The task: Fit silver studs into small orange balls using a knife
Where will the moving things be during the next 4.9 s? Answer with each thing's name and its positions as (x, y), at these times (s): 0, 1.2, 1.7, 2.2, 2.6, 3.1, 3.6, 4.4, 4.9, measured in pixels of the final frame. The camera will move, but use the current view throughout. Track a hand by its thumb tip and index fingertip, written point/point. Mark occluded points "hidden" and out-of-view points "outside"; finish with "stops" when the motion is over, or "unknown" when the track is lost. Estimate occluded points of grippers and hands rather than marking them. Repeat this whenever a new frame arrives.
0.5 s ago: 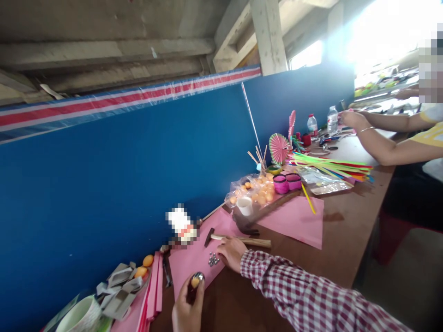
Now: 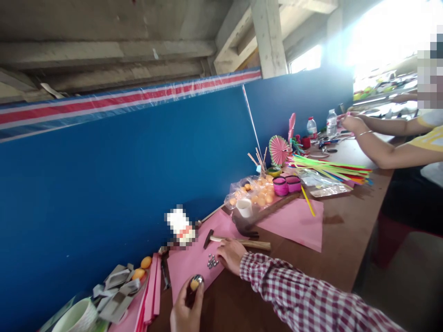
left hand: (202, 286)/(195, 279) (203, 287)/(196, 277) (202, 287)/(196, 276) (202, 286)/(196, 277) (202, 285)/(196, 277) (203, 285)/(197, 276) (203, 285)/(197, 276) (201, 285)/(193, 272) (194, 285)/(187, 273)

